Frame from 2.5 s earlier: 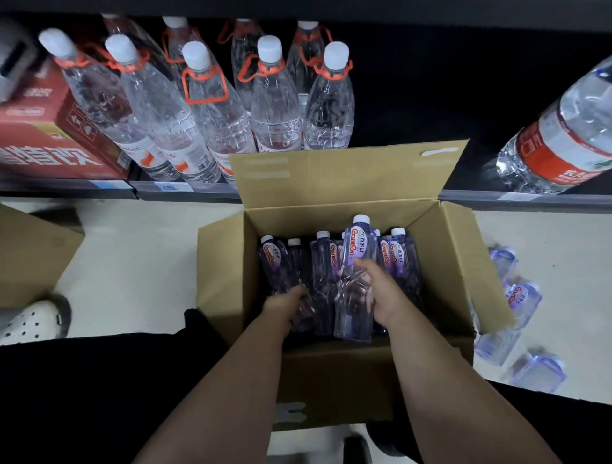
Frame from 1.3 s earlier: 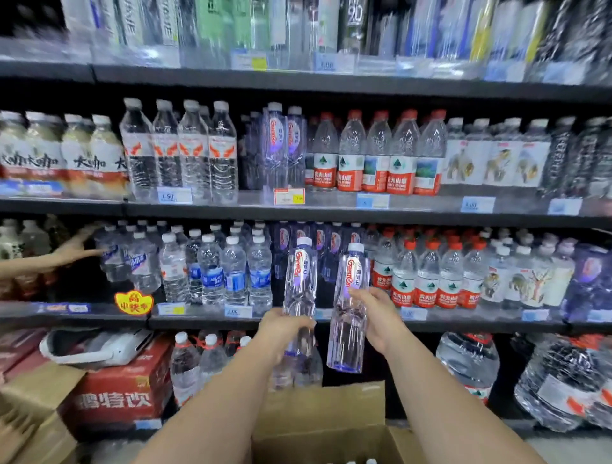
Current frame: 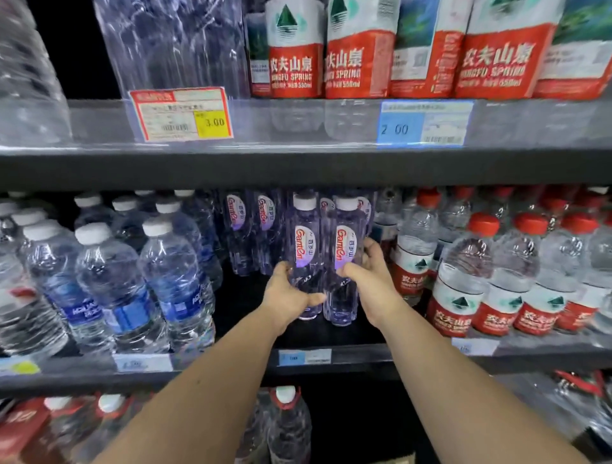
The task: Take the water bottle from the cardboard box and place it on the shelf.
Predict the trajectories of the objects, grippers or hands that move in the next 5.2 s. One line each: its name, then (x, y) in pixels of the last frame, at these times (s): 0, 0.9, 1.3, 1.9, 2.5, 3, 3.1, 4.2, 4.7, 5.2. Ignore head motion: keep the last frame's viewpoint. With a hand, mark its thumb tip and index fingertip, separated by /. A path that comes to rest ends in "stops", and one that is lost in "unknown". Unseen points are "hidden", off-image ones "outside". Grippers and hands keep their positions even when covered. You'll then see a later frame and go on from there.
purple Ganten water bottle: (306, 256) (329, 243) (329, 242) (331, 209) stops
purple Ganten water bottle: (344, 260) (367, 244) (365, 242) (364, 224) stops
left hand: (326, 298)/(300, 269) (344, 281)/(317, 263) (338, 284)/(318, 259) outside outside outside outside outside outside outside
right hand: (335, 273)/(347, 243) (361, 270)/(377, 266) (361, 285)/(372, 264) outside outside outside outside outside outside outside

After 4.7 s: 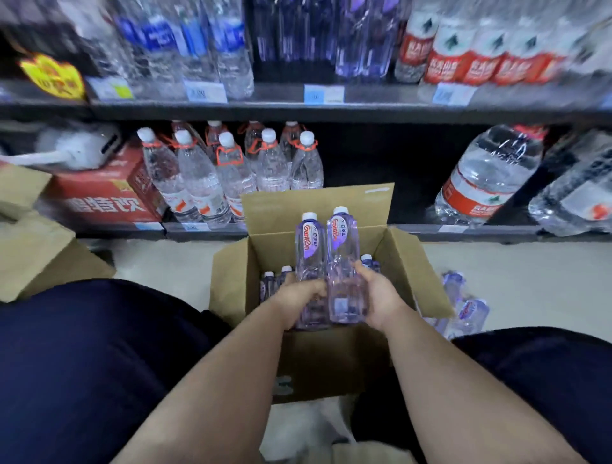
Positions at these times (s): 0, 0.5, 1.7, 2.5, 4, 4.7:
purple Ganten water bottle: (311, 271) (289, 191) outside (354, 22) (360, 14) (360, 14)
purple Ganten water bottle: (344, 265) (365, 193) (390, 7) (400, 18) (393, 11) (393, 11)
left hand: (328, 293)/(319, 277) (327, 193)/(291, 186) (370, 5)/outside (358, 60)/(342, 41) (319, 265)/(314, 256) (362, 296)/(345, 294)
right hand: (351, 262)/(333, 275) (349, 197)/(349, 199) (376, 15)/(392, 2) (387, 55)/(391, 28) (338, 258)/(348, 266) (366, 297)/(382, 297)

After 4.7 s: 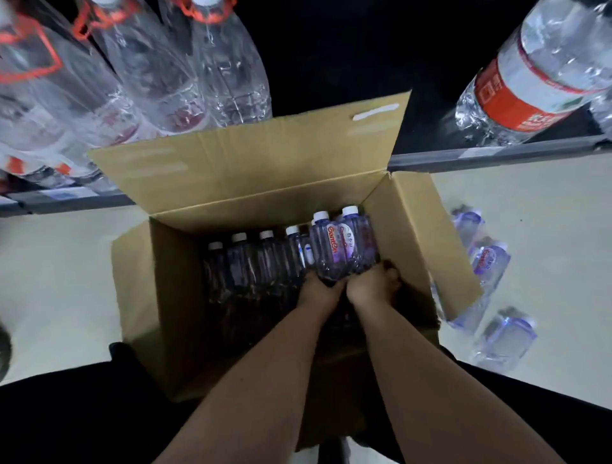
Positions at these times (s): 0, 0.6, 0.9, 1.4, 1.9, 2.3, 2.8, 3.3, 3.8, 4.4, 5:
purple Ganten water bottle: (331, 260) (307, 275) (297, 279) (292, 258) hidden hidden outside outside outside outside outside
purple Ganten water bottle: (361, 255) (345, 262) (343, 272) (371, 238) hidden outside outside outside outside outside outside
left hand: (350, 279)/(325, 269) (316, 288)/(300, 280) (302, 286)/(301, 285) (312, 314)/(288, 291) unknown
right hand: (355, 274)/(376, 268) (322, 286)/(352, 272) (324, 279)/(327, 284) (346, 328)/(369, 280) unknown

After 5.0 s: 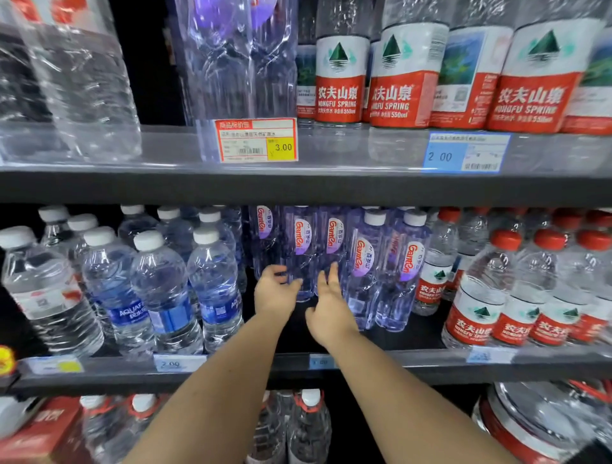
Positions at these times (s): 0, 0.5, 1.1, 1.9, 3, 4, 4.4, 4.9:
left hand: (298, 280)/(285, 269) (317, 384)/(320, 361) outside outside outside outside outside outside
right hand: (314, 305)/(323, 267) (354, 404)/(352, 373) outside outside outside outside outside outside

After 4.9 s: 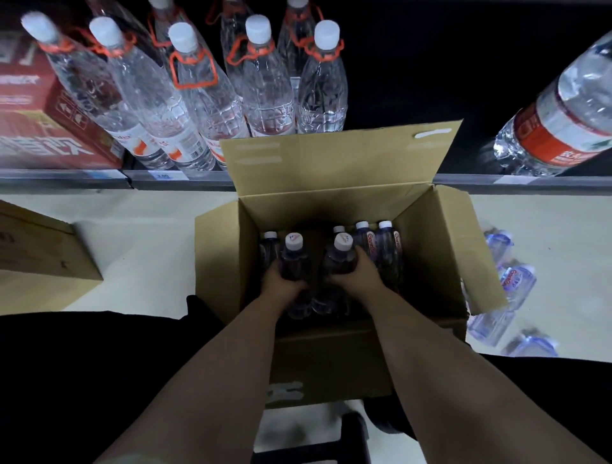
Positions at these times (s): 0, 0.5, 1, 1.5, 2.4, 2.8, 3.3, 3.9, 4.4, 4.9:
purple Ganten water bottle: (295, 275) (331, 203) hidden outside outside outside outside outside outside outside
purple Ganten water bottle: (336, 275) (430, 200) outside hidden outside outside outside outside outside outside
left hand: (311, 283)/(293, 258) (336, 202)/(336, 198) unknown
right hand: (324, 278)/(337, 247) (421, 173)/(427, 148) unknown

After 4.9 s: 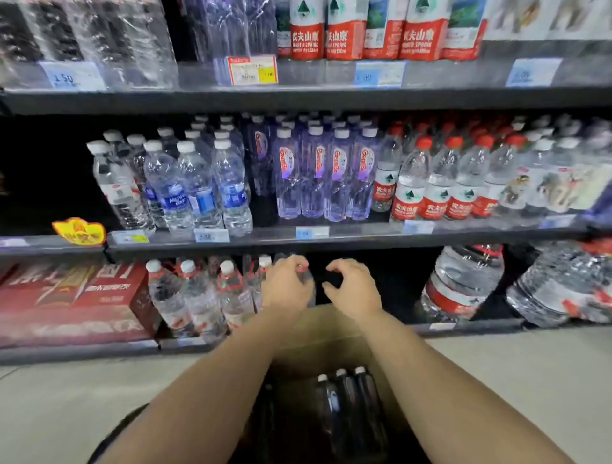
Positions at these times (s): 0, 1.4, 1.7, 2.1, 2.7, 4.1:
purple Ganten water bottle: (331, 415) (329, 413) (313, 413) (305, 414) (308, 410) (288, 217)
purple Ganten water bottle: (352, 411) (349, 406) (335, 410) (334, 410) (342, 410) (353, 215)
left hand: (306, 279)/(308, 267) (345, 429)/(333, 428) (327, 427)/(307, 425) (323, 425)/(291, 417) (319, 412)/(306, 411) (302, 213)/(276, 206)
right hand: (324, 284)/(327, 270) (347, 423)/(355, 416) (331, 432)/(347, 421) (322, 424)/(343, 411) (335, 420)/(339, 421) (339, 236)/(351, 222)

